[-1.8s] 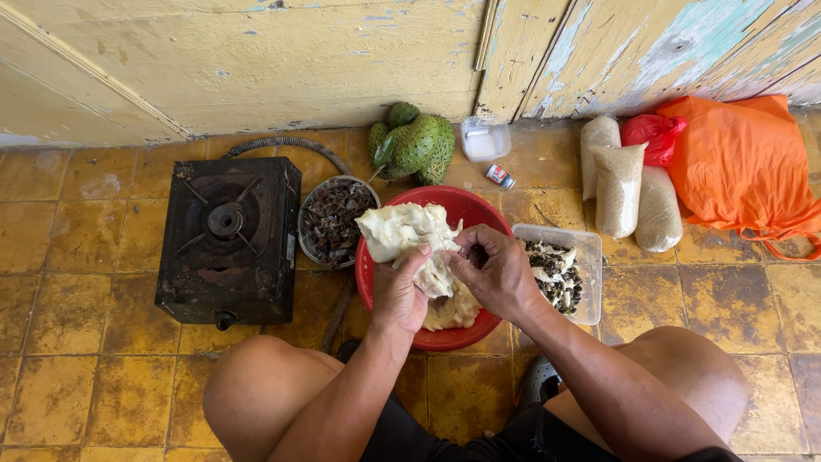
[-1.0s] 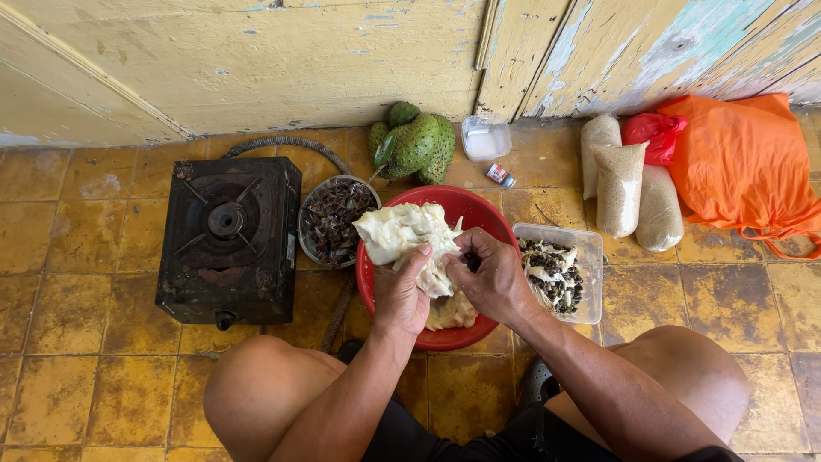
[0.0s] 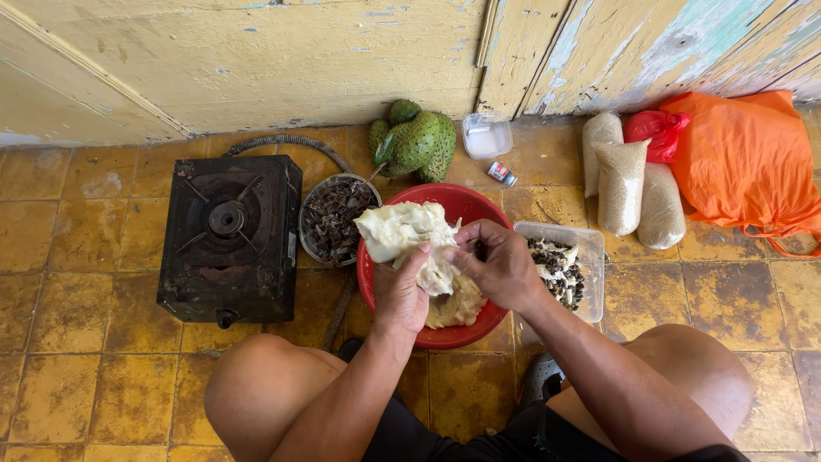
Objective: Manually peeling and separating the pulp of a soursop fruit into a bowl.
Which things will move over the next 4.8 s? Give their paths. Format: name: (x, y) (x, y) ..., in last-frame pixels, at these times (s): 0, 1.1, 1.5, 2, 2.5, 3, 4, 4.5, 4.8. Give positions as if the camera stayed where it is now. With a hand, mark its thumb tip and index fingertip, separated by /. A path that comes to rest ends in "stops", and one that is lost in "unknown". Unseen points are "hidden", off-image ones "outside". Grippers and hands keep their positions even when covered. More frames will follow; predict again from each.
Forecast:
white soursop pulp chunk: (409, 237) (412, 240) (412, 242) (413, 243) (413, 244) (413, 240) (432, 253) (451, 255) (452, 258)
left hand: (428, 245)/(408, 225) (433, 244)/(411, 224) (440, 249)/(414, 227) (435, 249)/(412, 226) (428, 253)/(407, 232) (430, 242)/(408, 224) (460, 260)/(431, 225) (460, 264)/(433, 221) (463, 270)/(432, 224)
right hand: (446, 259)/(457, 247) (452, 254)/(458, 247) (452, 255)/(455, 247) (475, 242)/(472, 239) (519, 224)/(513, 220) (568, 246)/(575, 240) (471, 264)/(470, 238) (488, 251)/(485, 244) (488, 254)/(485, 239)

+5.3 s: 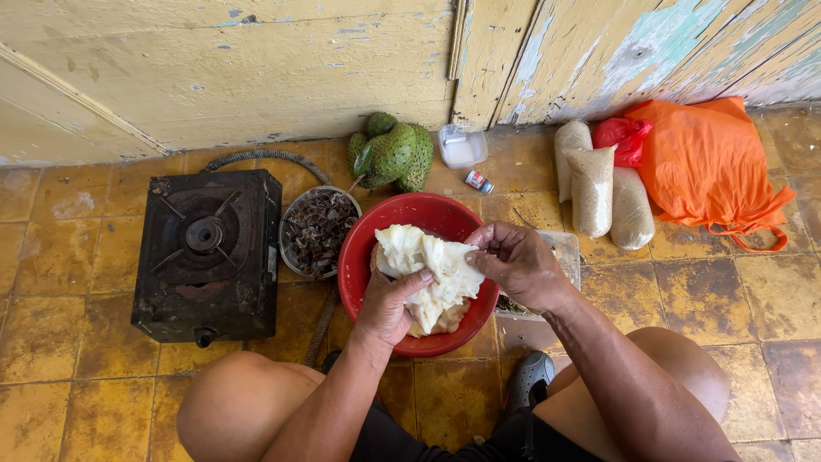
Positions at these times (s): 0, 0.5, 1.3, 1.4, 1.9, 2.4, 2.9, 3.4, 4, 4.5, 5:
white soursop pulp chunk: (428, 266) (424, 262) (426, 264) (424, 262) (420, 261) (415, 257) (418, 259) (413, 257) (410, 257) (413, 260) (419, 267)
left hand: (438, 275)/(408, 232) (432, 272)/(408, 234) (434, 267)/(413, 233) (428, 266)/(410, 233) (424, 263)/(409, 237) (416, 256)/(405, 233) (425, 261)/(409, 233) (416, 261)/(402, 235) (412, 257)/(402, 234) (424, 262)/(407, 234) (449, 278)/(429, 246)
right hand: (466, 259)/(464, 250) (468, 248)/(464, 242) (453, 259)/(451, 255) (464, 250)/(463, 251) (445, 272)/(454, 257) (455, 256)/(455, 265) (436, 274)/(436, 261) (455, 263)/(457, 263) (456, 253)/(458, 254) (450, 263)/(452, 258) (456, 264)/(452, 255)

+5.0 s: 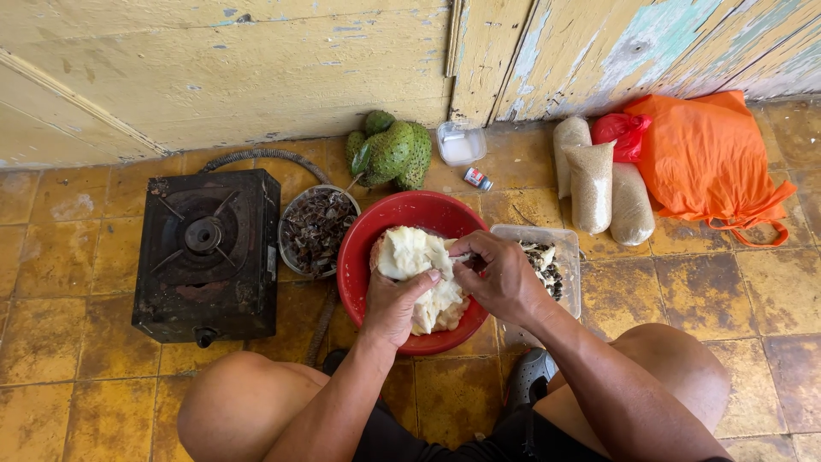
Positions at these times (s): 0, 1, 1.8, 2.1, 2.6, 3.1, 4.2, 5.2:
left hand: (448, 275)/(428, 243) (429, 261)/(406, 231) (450, 264)/(432, 236) (448, 266)/(433, 241) (451, 274)/(440, 256) (448, 269)/(434, 246) (446, 266)/(431, 248) (437, 263)/(424, 247)

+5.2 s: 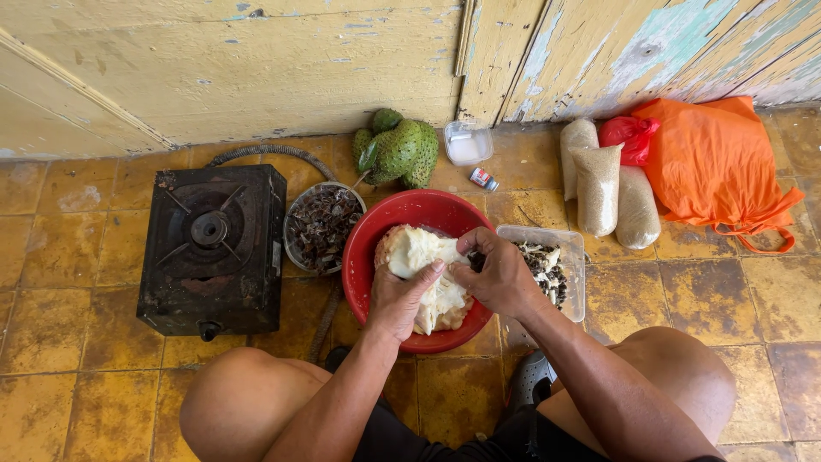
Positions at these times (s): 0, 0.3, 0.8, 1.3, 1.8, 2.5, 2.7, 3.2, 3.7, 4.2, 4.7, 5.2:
white soursop pulp chunk: (426, 267) (427, 265) (425, 264) (422, 263) (410, 257) (408, 250) (417, 258) (415, 261) (403, 267) stops
left hand: (445, 261)/(432, 245) (450, 260)/(436, 243) (445, 254)/(430, 237) (436, 250)/(415, 232) (416, 240)/(401, 238) (410, 229)/(398, 232) (426, 250)/(402, 251) (400, 248)/(391, 260) (383, 260)/(454, 239) (407, 269)/(458, 261) (427, 287)/(424, 286) (394, 269)/(392, 269)
right hand: (457, 269)/(461, 252) (463, 266)/(458, 255) (449, 260)/(447, 252) (462, 251)/(461, 248) (549, 222)/(539, 221) (533, 257)/(534, 256) (509, 269)/(513, 267) (525, 240)/(485, 243) (427, 285)/(430, 270) (448, 279)/(446, 272) (448, 266)/(433, 278) (464, 293)/(460, 274)

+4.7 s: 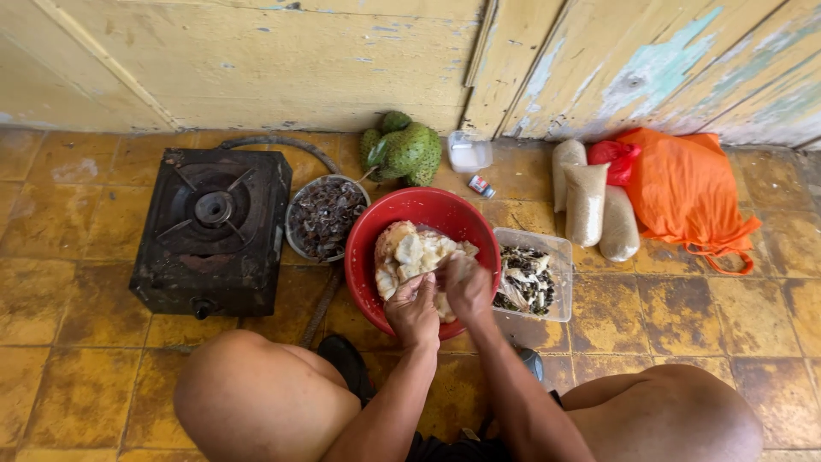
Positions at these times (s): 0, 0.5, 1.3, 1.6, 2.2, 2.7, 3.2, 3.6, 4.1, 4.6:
left hand: (431, 274)/(427, 274) (403, 253)/(398, 256) (475, 272)/(463, 257) (424, 246)/(440, 268) (463, 300)/(457, 266) (431, 254)/(435, 239) (430, 296)/(428, 265) (457, 231)/(450, 195) (440, 300)/(429, 280) (442, 292)/(430, 273)
right hand: (455, 252)/(439, 263) (461, 289)/(458, 272) (447, 300)/(438, 272) (443, 307)/(418, 296) (434, 260)/(431, 269) (498, 217)/(482, 241) (450, 278)/(446, 277) (514, 230)/(496, 222) (447, 270)/(440, 258) (478, 255)/(477, 233)

